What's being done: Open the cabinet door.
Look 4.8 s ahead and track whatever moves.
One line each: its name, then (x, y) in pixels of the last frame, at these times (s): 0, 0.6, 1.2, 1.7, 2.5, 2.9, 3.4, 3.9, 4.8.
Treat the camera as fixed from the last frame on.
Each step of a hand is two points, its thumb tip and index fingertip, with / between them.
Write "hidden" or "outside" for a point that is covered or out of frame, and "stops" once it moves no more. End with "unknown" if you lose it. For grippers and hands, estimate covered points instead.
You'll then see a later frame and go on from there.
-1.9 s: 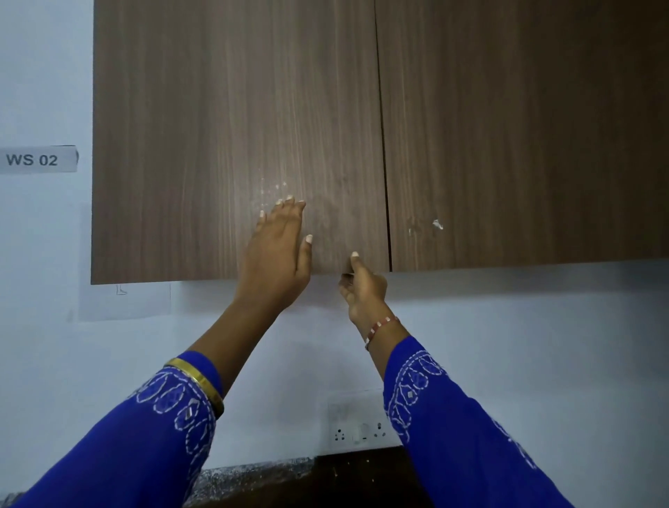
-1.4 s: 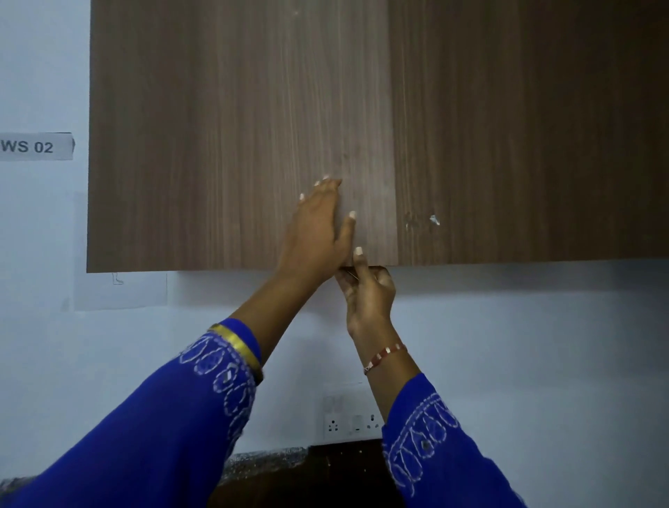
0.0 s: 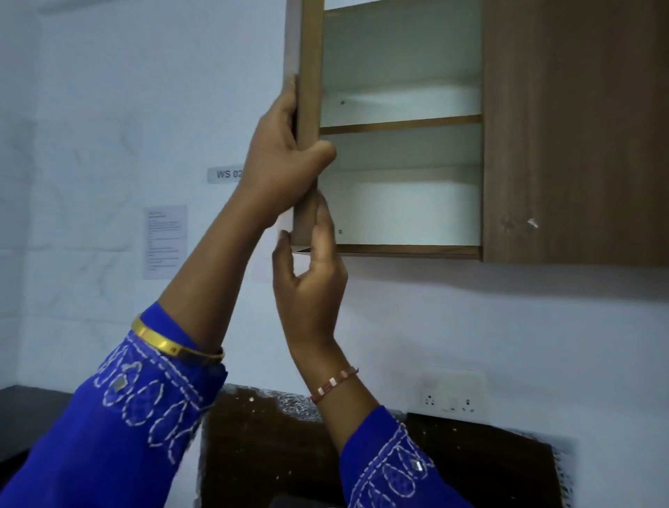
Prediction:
wooden cabinet door: (303, 120) (109, 104) (91, 120) (183, 136) stops
wooden cabinet door: (577, 131) (577, 131) (577, 131) (577, 131) (609, 133) (593, 143) (612, 128) outside outside
left hand: (328, 146)/(309, 80) (58, 147)/(64, 101) (44, 138)/(36, 79) (362, 175)/(364, 127) (474, 214)/(469, 197) (497, 214)/(491, 202) (555, 181)/(546, 158) outside outside
right hand: (285, 229)/(316, 189) (64, 243)/(83, 197) (66, 240)/(106, 211) (348, 243)/(359, 220) (508, 265)/(520, 218) (515, 257)/(524, 215) (558, 253)/(576, 202) outside unknown

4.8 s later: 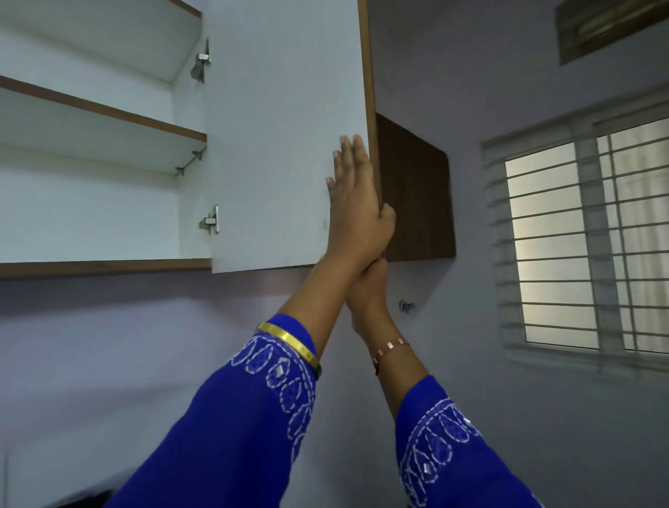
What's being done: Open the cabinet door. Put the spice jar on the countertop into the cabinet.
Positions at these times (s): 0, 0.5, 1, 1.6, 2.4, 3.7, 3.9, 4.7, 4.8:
wooden cabinet door: (291, 134) (298, 153) (294, 163) (294, 163) hidden hidden hidden hidden hidden
left hand: (381, 200)/(351, 134) (406, 202)/(377, 150) (314, 236)/(302, 196) outside unknown

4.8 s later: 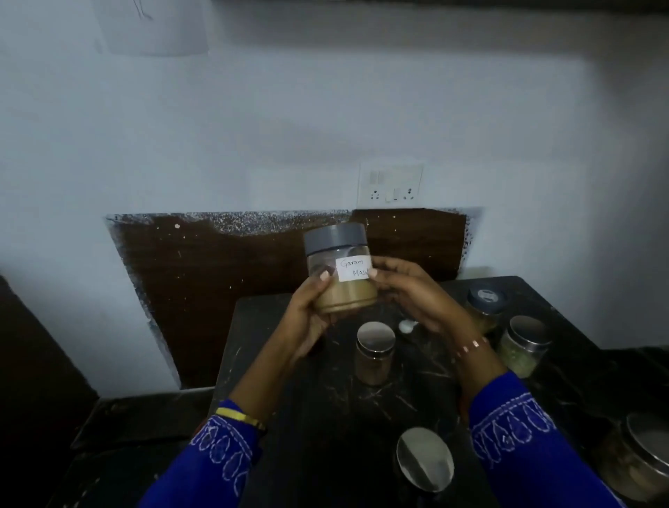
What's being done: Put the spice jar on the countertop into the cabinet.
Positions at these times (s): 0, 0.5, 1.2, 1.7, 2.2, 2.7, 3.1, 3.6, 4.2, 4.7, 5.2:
grey-lidded garam masala jar: (341, 268) (356, 159) outside outside outside stops
steel-lidded black pepper jar: (422, 470) (422, 470) (422, 470) (422, 470) (422, 470) (422, 470) (422, 470) (418, 470) (397, 419) (393, 412) (396, 404)
left hand: (342, 280)/(350, 268) (324, 167)/(339, 164) outside outside outside (281, 49)/(286, 28) (363, 226)/(371, 210) (391, 401)/(397, 388) (378, 422)/(386, 400) (373, 431)/(366, 403) (390, 424)/(380, 388)
right hand: (368, 274)/(358, 261) (367, 185)/(374, 164) outside outside outside (323, 65)/(323, 36) (397, 238)/(397, 219) (409, 484)/(405, 418) (381, 407)/(405, 385) (403, 407)/(404, 386) (404, 388)/(400, 385)

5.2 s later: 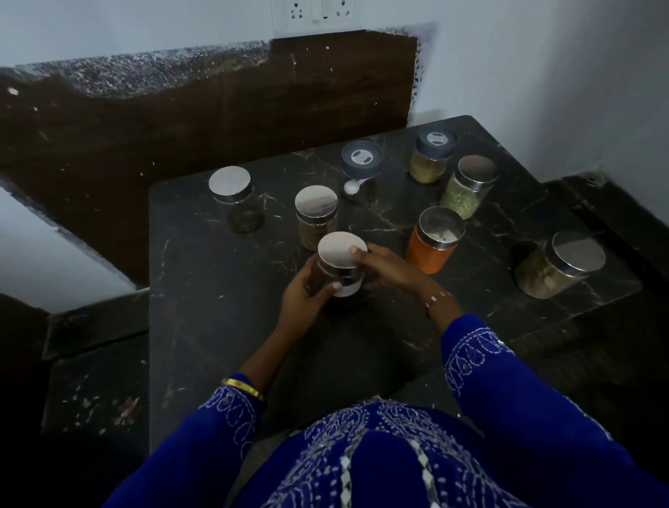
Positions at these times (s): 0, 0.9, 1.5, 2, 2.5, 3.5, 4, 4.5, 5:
steel-lidded black pepper jar: (342, 265) outside hidden hidden hidden hidden hidden hidden hidden
steel-lidded red chilli powder jar: (435, 241) (435, 241) (435, 241) (435, 241) (435, 241) (435, 241) (437, 235) (429, 241) (390, 169)
left hand: (337, 284)/(325, 253) outside unknown
right hand: (348, 249)/(346, 246) outside unknown

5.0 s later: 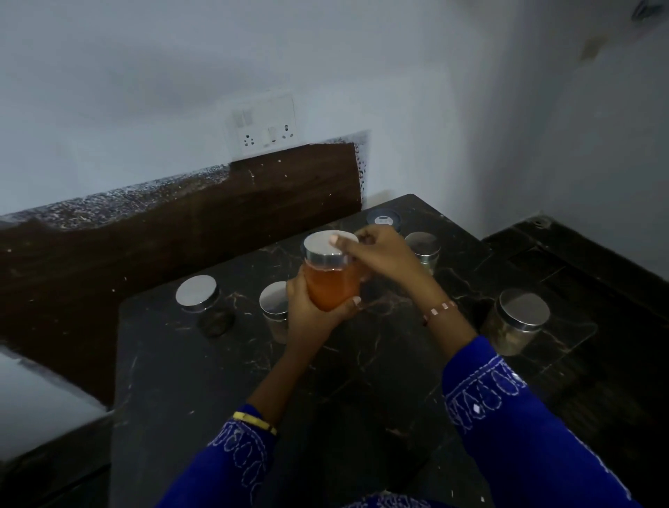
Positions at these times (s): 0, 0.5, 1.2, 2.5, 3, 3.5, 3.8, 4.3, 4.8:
steel-lidded red chilli powder jar: (331, 270) (260, 211) (183, 29) outside outside outside stops
left hand: (359, 299)/(312, 259) (259, 225)/(257, 205) (116, 0)/(153, 11) outside outside outside (260, 166)/(263, 141) (264, 294)/(262, 277) (265, 344)/(256, 323)
right hand: (332, 235)/(346, 239) (292, 242)/(290, 205) (196, 68)/outside outside outside outside (324, 139)/(325, 112) (295, 293)/(303, 261) (280, 321)/(268, 284)

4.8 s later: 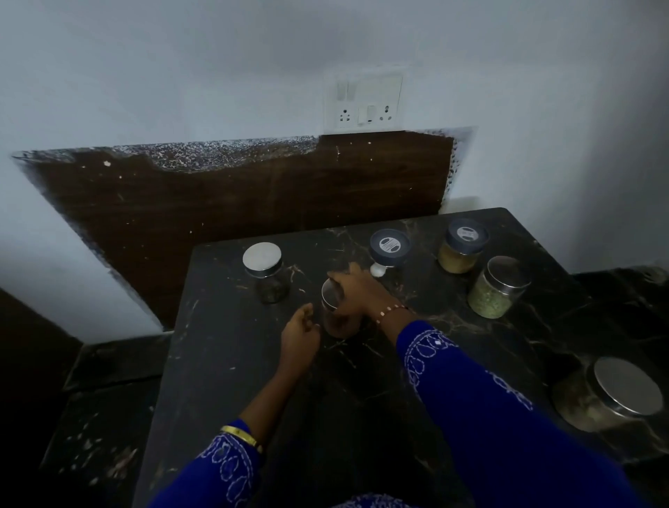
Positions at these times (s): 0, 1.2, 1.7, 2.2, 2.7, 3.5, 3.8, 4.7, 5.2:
steel-lidded cinnamon jar: (340, 306) (363, 257) (397, 126) outside outside outside outside hidden hidden
left hand: (314, 329)/(309, 305) (352, 255)/(358, 254) (383, 115)/(383, 111) outside outside outside outside (496, 256)/(502, 237) (568, 360)/(575, 343)
right hand: (334, 311)/(331, 269) (384, 270)/(384, 248) (411, 142)/(423, 108) outside outside outside outside (534, 274)/(542, 256) (581, 381)/(617, 347)

